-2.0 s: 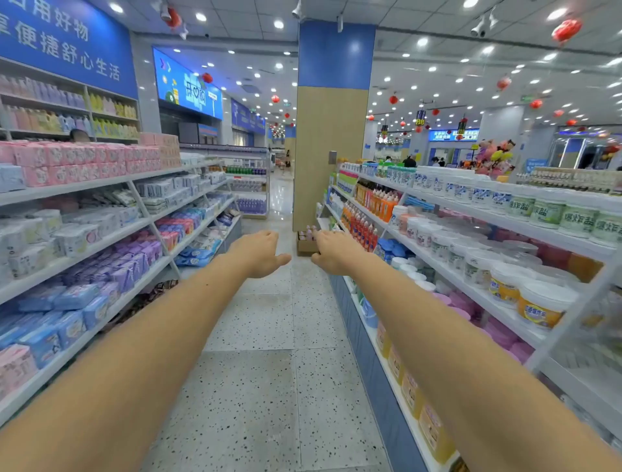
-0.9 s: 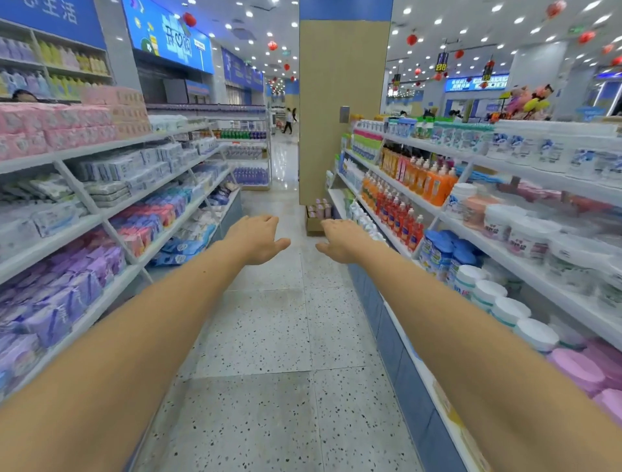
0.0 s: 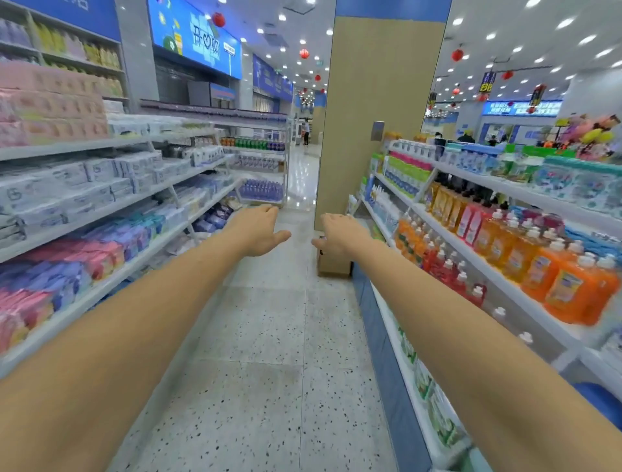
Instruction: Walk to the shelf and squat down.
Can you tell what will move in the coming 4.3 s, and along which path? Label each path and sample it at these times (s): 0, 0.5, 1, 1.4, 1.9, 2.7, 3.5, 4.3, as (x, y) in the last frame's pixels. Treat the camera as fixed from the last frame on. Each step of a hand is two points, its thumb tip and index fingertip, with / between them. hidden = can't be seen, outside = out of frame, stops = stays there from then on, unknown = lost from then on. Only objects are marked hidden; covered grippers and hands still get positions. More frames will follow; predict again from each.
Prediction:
left hand: (289, 230)/(273, 209) (292, 172)/(286, 160) (299, 155)/(294, 149) (291, 151)/(289, 145) (289, 147)/(287, 142) (313, 146)/(311, 143) (346, 162)/(351, 159) (346, 203)/(352, 202)
right hand: (313, 237)/(322, 219) (306, 179)/(313, 172) (307, 158)/(310, 154) (303, 155)/(306, 151) (299, 149)/(302, 147) (319, 148)/(323, 145) (350, 164)/(356, 164) (349, 205)/(355, 206)

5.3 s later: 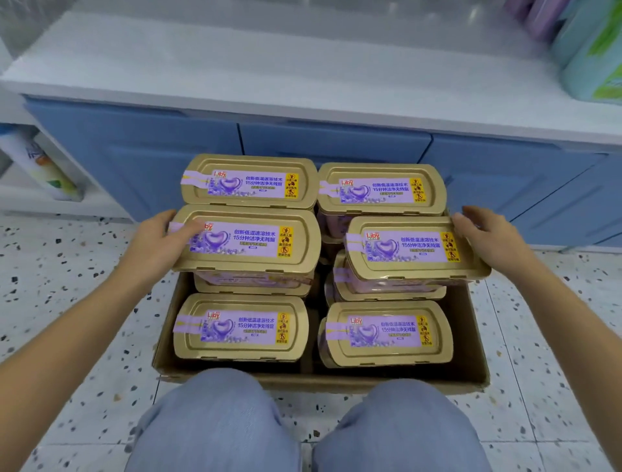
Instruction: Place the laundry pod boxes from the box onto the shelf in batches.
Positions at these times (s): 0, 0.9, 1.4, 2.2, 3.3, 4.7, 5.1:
pink laundry pod tub with gold lid: (247, 243) (235, 225) (289, 49) (327, 23) (320, 23) (323, 33) (323, 33)
pink laundry pod tub with gold lid: (416, 251) (442, 246) (528, 75) (486, 51) (481, 45) (487, 50) (487, 50)
pink laundry pod tub with gold lid: (250, 182) (250, 182) (250, 182) (250, 182) (250, 182) (253, 195) (253, 182)
pink laundry pod tub with gold lid: (381, 191) (381, 191) (381, 191) (381, 191) (381, 191) (377, 201) (401, 188)
left hand: (205, 216)/(201, 220) (168, 189)/(173, 210) outside/(208, 5) outside (310, 71)/(267, 53) (203, 180)/(208, 192) (192, 163)/(200, 184)
right hand: (453, 212)/(456, 212) (489, 202)/(488, 234) (607, 14)/(607, 42) outside/(535, 27) (466, 82)/(499, 62) (424, 176)/(424, 203) (460, 160)/(467, 192)

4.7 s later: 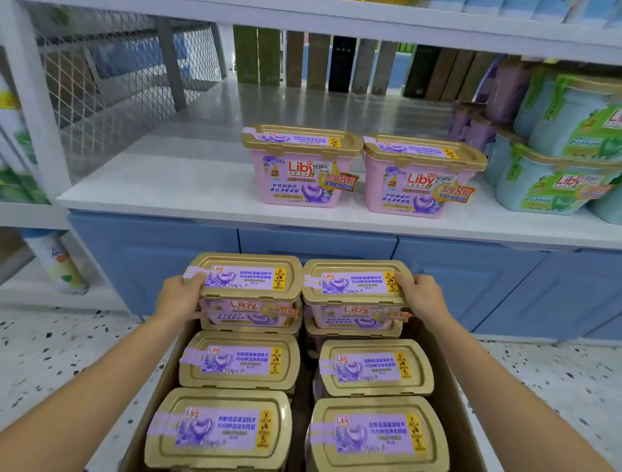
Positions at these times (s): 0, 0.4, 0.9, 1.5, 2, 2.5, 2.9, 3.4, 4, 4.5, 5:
pink laundry pod tub with gold lid: (302, 166) (302, 166) (302, 166) (302, 166) (302, 166) (302, 166) (302, 166) (301, 169) (313, 158) (329, 141) (329, 131)
pink laundry pod tub with gold lid: (421, 176) (421, 176) (421, 176) (421, 176) (421, 176) (421, 176) (421, 176) (421, 180) (422, 169) (421, 151) (414, 140)
pink laundry pod tub with gold lid: (245, 287) (245, 276) (274, 99) (314, 88) (313, 95) (310, 98) (307, 94) (303, 102) (314, 95) (333, 81) (332, 75)
pink laundry pod tub with gold lid: (357, 292) (375, 281) (472, 136) (468, 98) (443, 107) (445, 114) (447, 114) (446, 116) (447, 110) (451, 95) (435, 86)
left hand: (202, 274)/(205, 285) (194, 260)/(198, 278) (199, 60)/(202, 80) (258, 33)/(250, 66) (264, 39)/(260, 72) (253, 34)/(261, 80) (261, 97)/(237, 97) (297, 190)/(265, 177) (308, 172)/(276, 172) (326, 153)/(295, 150) (327, 144)/(296, 142)
right hand: (395, 270)/(399, 294) (420, 256)/(430, 284) (536, 95)/(539, 112) (532, 58)/(545, 74) (499, 67)/(499, 93) (502, 75)/(502, 101) (539, 101)/(515, 121) (416, 200)/(453, 185) (418, 181)/(447, 171) (418, 162)/(437, 156) (410, 152)/(427, 145)

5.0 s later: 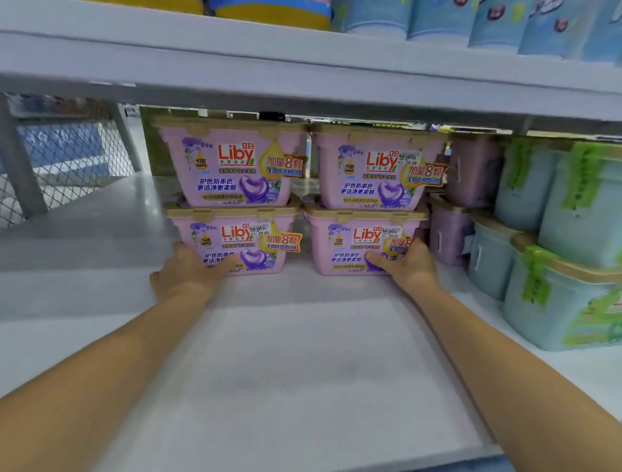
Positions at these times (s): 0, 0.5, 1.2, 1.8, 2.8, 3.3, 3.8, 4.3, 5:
pink laundry pod tub with gold lid: (235, 238) (237, 232) (238, 231) (235, 225) stops
pink laundry pod tub with gold lid: (364, 239) (360, 232) (360, 230) (358, 224) stops
pink laundry pod tub with gold lid: (234, 162) (237, 157) (238, 157) (247, 165) stops
pink laundry pod tub with gold lid: outside outside outside outside outside outside outside outside (68, 363)
pink laundry pod tub with gold lid: outside outside outside outside outside outside outside outside (370, 329)
left hand: (238, 256)/(189, 256) (235, 247)/(196, 249) (231, 250)/(197, 250) (167, 335)/(132, 282) outside outside outside outside outside
right hand: (363, 255)/(384, 242) (364, 245)/(380, 231) (364, 238)/(409, 223) (315, 333)/(345, 268) outside outside outside outside (466, 274)/(500, 315)

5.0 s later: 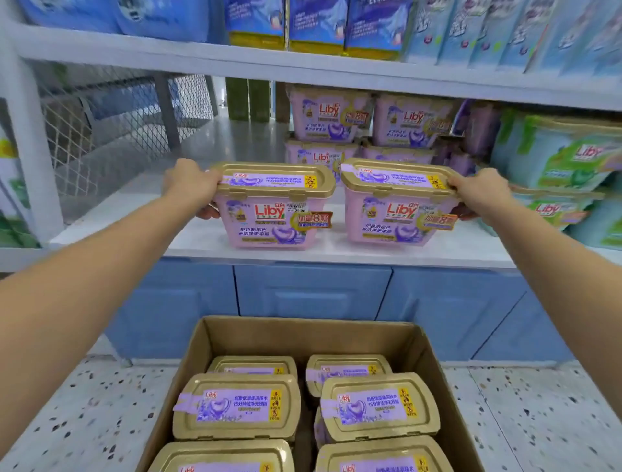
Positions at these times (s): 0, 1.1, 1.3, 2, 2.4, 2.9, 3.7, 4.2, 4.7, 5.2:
pink laundry pod tub with gold lid: (399, 201) (389, 202) (389, 202) (388, 208) stops
pink laundry pod tub with gold lid: (237, 407) (237, 407) (237, 407) (237, 407) (237, 407) (253, 404) (259, 277) (268, 126) (275, 135) (276, 139)
pink laundry pod tub with gold lid: (378, 408) (378, 408) (378, 408) (378, 408) (378, 408) (374, 401) (418, 272) (436, 136) (405, 146) (401, 150)
left hand: (220, 172)/(215, 190) (268, 226)/(239, 224) (265, 226)/(238, 223) (212, 359)/(196, 373) (207, 381)/(196, 379) (217, 386)/(205, 413) (207, 237)/(192, 268) (213, 67)/(206, 89) (229, 89)/(225, 110) (230, 93)/(232, 113)
right hand: (446, 177)/(457, 194) (392, 230)/(403, 219) (394, 229)/(403, 220) (406, 348)/(410, 338) (414, 387)/(430, 403) (410, 387)/(420, 404) (466, 248)/(469, 260) (498, 98)/(514, 109) (454, 111)/(467, 125) (463, 89)/(457, 128)

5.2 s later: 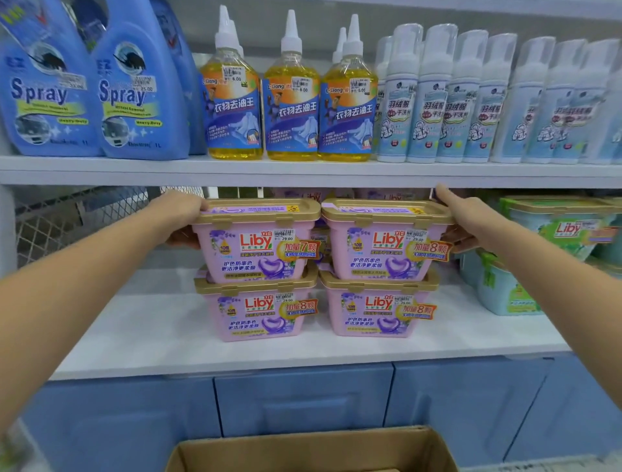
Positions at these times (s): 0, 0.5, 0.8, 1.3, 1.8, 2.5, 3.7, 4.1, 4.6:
pink laundry pod tub with gold lid: (258, 308) (258, 308) (259, 306) (207, 304) (134, 290) (125, 264) (142, 253) stops
pink laundry pod tub with gold lid: (377, 304) (377, 304) (380, 307) (324, 304) (241, 288) (214, 263) (227, 251) stops
pink laundry pod tub with gold lid: (257, 240) (255, 238) (257, 237) (206, 235) (132, 226) (119, 209) (136, 200) stops
pink laundry pod tub with gold lid: (385, 239) (390, 237) (392, 237) (341, 236) (260, 226) (230, 209) (242, 200) stops
left hand: (209, 203)/(210, 222) (237, 322)/(209, 310) (252, 323)/(220, 312) (195, 318)/(172, 311) (127, 306)/(106, 295) (118, 283)/(112, 270) (135, 266)/(119, 256) stops
right hand: (435, 185)/(436, 217) (398, 324)/(407, 307) (391, 319)/(402, 304) (341, 317)/(354, 302) (262, 301)/(279, 288) (235, 274)/(251, 262) (246, 261)/(259, 254) (247, 261)/(256, 257) (245, 261)/(260, 254)

